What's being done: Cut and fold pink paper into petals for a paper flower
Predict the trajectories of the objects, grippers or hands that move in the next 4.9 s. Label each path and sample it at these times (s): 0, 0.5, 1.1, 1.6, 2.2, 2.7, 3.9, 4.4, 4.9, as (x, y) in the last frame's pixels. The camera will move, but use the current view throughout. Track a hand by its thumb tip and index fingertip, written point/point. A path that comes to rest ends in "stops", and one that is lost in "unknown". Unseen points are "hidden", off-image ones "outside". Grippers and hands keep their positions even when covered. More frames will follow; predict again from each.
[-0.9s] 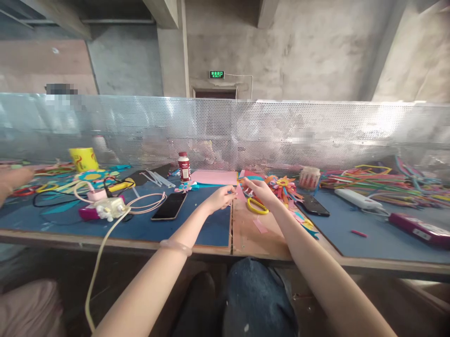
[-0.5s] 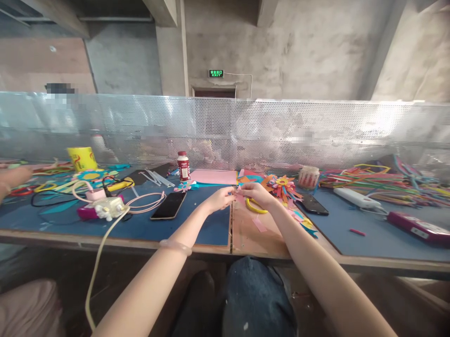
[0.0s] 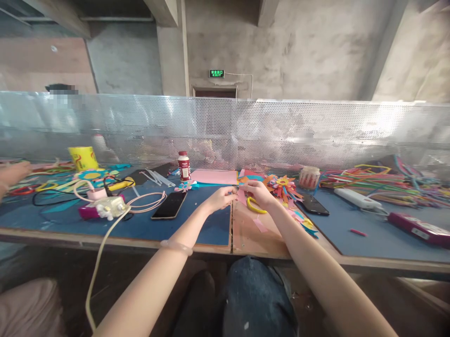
small pink paper piece: (240, 194) (238, 189) (235, 199) (230, 193) (227, 191) (234, 188) (233, 193) stops
left hand: (239, 197)/(236, 199) (237, 189)/(233, 193) (237, 191)/(231, 196) (229, 183)/(224, 189) (226, 183)/(222, 191) (232, 189)/(230, 192) (232, 189)/(233, 191) (233, 193)/(233, 192) (235, 193)/(233, 193)
right hand: (241, 186)/(245, 191) (241, 180)/(242, 188) (235, 194)/(242, 200) (237, 195)/(243, 200) (227, 198)/(228, 192) (237, 186)/(237, 193) (242, 193)/(232, 188) (236, 194)/(232, 192) (236, 195)/(232, 192)

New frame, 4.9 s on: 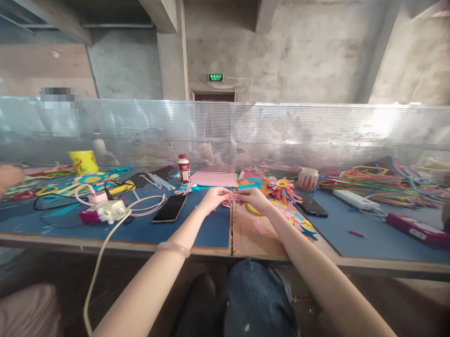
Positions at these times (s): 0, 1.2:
small pink paper piece: (233, 196) (233, 186)
right hand: (236, 197)/(232, 194) (239, 186)/(236, 188)

